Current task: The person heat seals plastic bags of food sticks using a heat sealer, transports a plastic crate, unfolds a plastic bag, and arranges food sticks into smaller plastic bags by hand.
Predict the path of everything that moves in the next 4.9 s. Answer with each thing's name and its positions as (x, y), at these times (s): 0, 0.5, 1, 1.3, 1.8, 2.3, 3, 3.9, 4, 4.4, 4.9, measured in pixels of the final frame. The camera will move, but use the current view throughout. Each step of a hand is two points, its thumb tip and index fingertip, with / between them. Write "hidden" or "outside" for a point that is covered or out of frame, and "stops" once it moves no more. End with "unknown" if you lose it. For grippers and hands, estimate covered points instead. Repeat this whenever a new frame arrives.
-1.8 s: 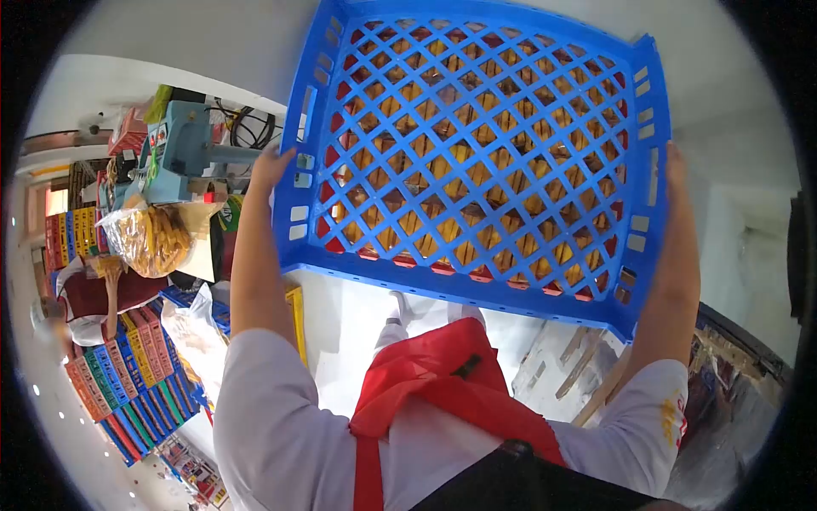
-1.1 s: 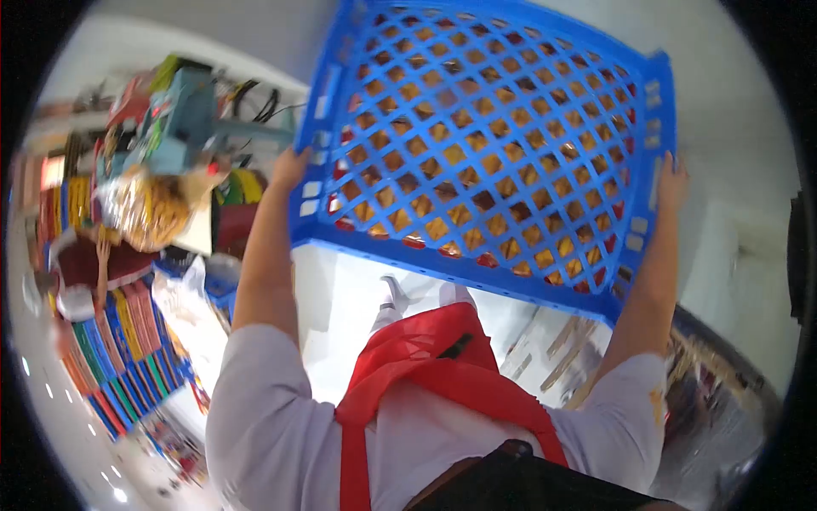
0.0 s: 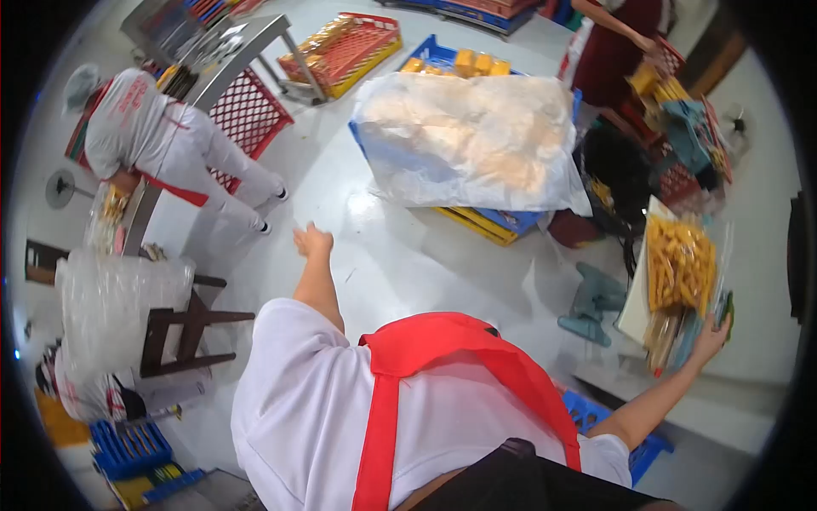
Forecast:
large clear bag of loose food sticks: (679, 264) (680, 261) (675, 258) (624, 229) (365, 72) (280, 36) (242, 19) stops
left hand: (321, 235)/(311, 224) (349, 350)/(345, 357) (332, 340)/(328, 344) (307, 359)/(310, 366) (268, 193)/(273, 194) (261, 80)/(282, 84) (233, 28)/(247, 23) (227, 39)/(233, 41) (230, 44)/(237, 44) (270, 89)/(271, 94) (363, 78)/(365, 81)
right hand: (713, 311)/(725, 313) (717, 267)/(728, 280) (727, 265)/(716, 267) (695, 200)/(688, 198) (403, 17)/(392, 18) (283, 5)/(280, 8) (230, 1)/(231, 4) (255, 17)/(255, 24) (265, 28)/(266, 35) (326, 116)/(340, 120) (329, 286)/(322, 290)

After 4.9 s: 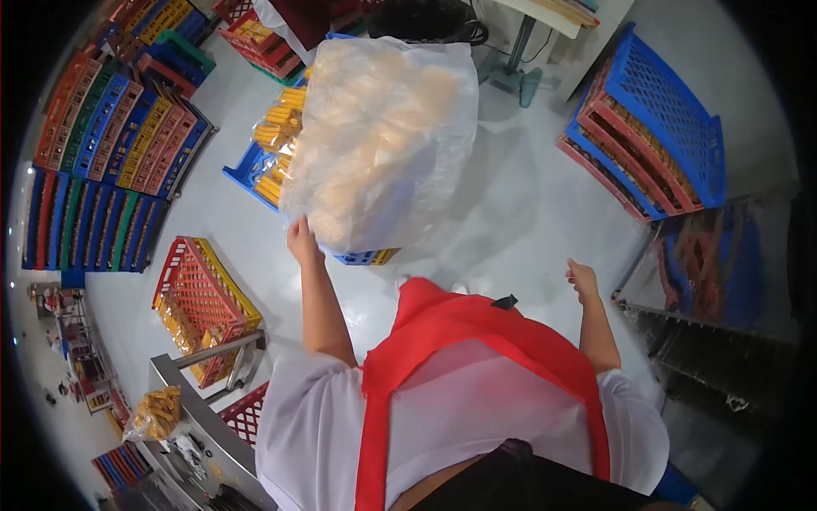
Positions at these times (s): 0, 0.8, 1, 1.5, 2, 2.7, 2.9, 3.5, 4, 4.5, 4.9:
large translucent white plastic bag: (380, 141) (388, 126) (388, 128) (405, 106) (441, 74) (520, 5) (561, 25) (600, 89) (578, 101) (599, 93) (608, 51)
left hand: (301, 216)/(304, 216) (312, 135)/(301, 139) (309, 137)/(291, 140) (325, 126)/(314, 132) (319, 54)/(321, 55) outside (469, 5)/(443, 8) (535, 53)/(543, 57) (529, 89)/(513, 82) (540, 59)/(507, 31) (602, 32)/(594, 32)
right hand: (568, 261)/(568, 273) (465, 127)/(474, 130) (463, 123)/(461, 128) (488, 63)/(485, 66) (570, 45)/(565, 48) outside (652, 6)/(640, 1) (685, 89)/(675, 90) (675, 97)/(668, 83) (688, 65)/(685, 59) (689, 56)/(704, 50)

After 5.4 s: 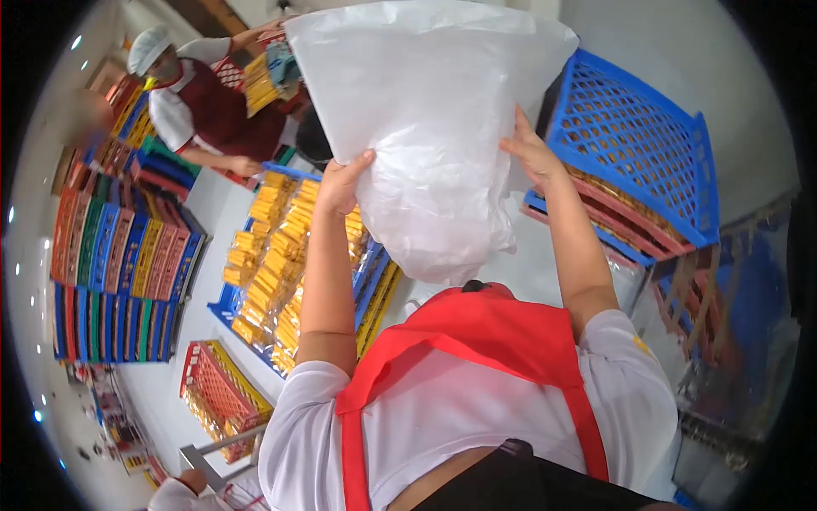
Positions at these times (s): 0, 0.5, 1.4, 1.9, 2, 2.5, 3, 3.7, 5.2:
large translucent white plastic bag: (431, 134) (335, 174) (230, 304) (248, 287) (249, 272) (296, 189) (348, 226) (301, 237) (551, 66)
left hand: (372, 152)/(374, 142) (287, 225)/(288, 212) (186, 300)/(186, 301) (180, 295)/(166, 279) (213, 281)/(179, 261) (230, 213)/(207, 197) (341, 222)/(345, 214) (267, 242)/(286, 224) (507, 33)/(509, 34)
right hand: (498, 143)/(512, 105) (446, 108)/(423, 99) (229, 237)/(190, 207) (226, 252)/(225, 250) (233, 242)/(229, 238) (307, 182)/(299, 175) (329, 212)/(324, 211) (287, 191)/(282, 209) (572, 65)/(585, 49)

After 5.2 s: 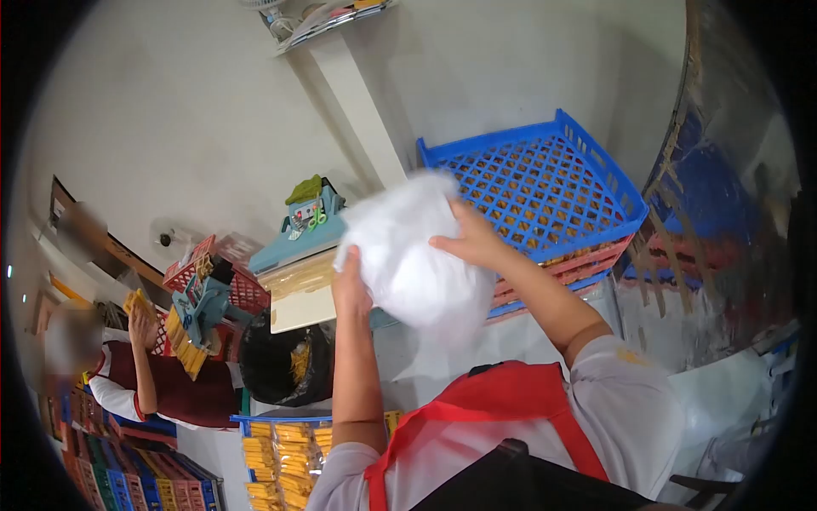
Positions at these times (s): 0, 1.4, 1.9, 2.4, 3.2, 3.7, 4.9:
large translucent white plastic bag: (415, 255) hidden (314, 19) hidden hidden hidden (314, 198)

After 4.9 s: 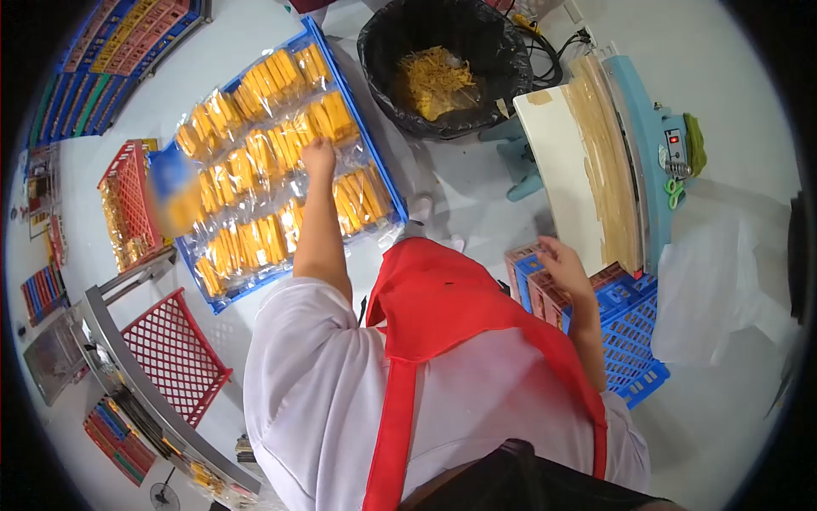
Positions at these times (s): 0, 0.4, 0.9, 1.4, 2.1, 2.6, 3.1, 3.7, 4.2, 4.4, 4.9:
large translucent white plastic bag: (709, 287) (709, 287) (655, 330) (649, 307) (665, 398) (669, 430) (685, 381) (690, 359) (576, 376) (501, 370) outside
small clear bag of aligned food sticks: (332, 118) (423, 108) (578, 207) (579, 156) (610, 177) (604, 179) stops
left hand: (327, 140)/(325, 144) (350, 82)/(385, 80) (632, 183)/(640, 206) (648, 163)/(650, 171) (620, 245)/(627, 225) (705, 332)/(689, 316) (708, 348)/(713, 338) (714, 365)/(749, 352) (588, 399)/(660, 411) (452, 410)/(443, 410) (281, 487)/(275, 484)
right hand: (540, 255)/(542, 239) (563, 163)/(537, 144) (619, 316)/(646, 321) (614, 311)/(612, 314) (652, 419)/(660, 405) (661, 453)/(673, 440) (631, 414)/(635, 412) (682, 357)/(685, 345) (645, 318)/(648, 306) (592, 328)/(588, 318) (327, 452)/(306, 454)

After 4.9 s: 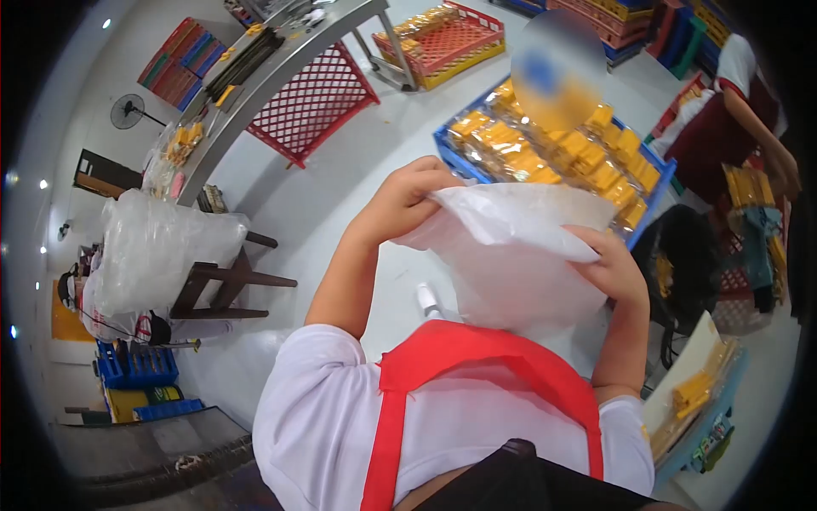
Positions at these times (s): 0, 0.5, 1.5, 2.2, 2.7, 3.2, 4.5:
large translucent white plastic bag: (511, 249) (318, 141) outside outside outside outside hidden
left hand: (433, 203)/(460, 192) (287, 158)/(292, 147) (294, 16)/(289, 3) (299, 9)/outside outside (305, 4)/outside (476, 165)/(477, 166)
right hand: (578, 261)/(565, 236) (366, 122)/(354, 117) outside outside outside outside (349, 259)/(352, 268)

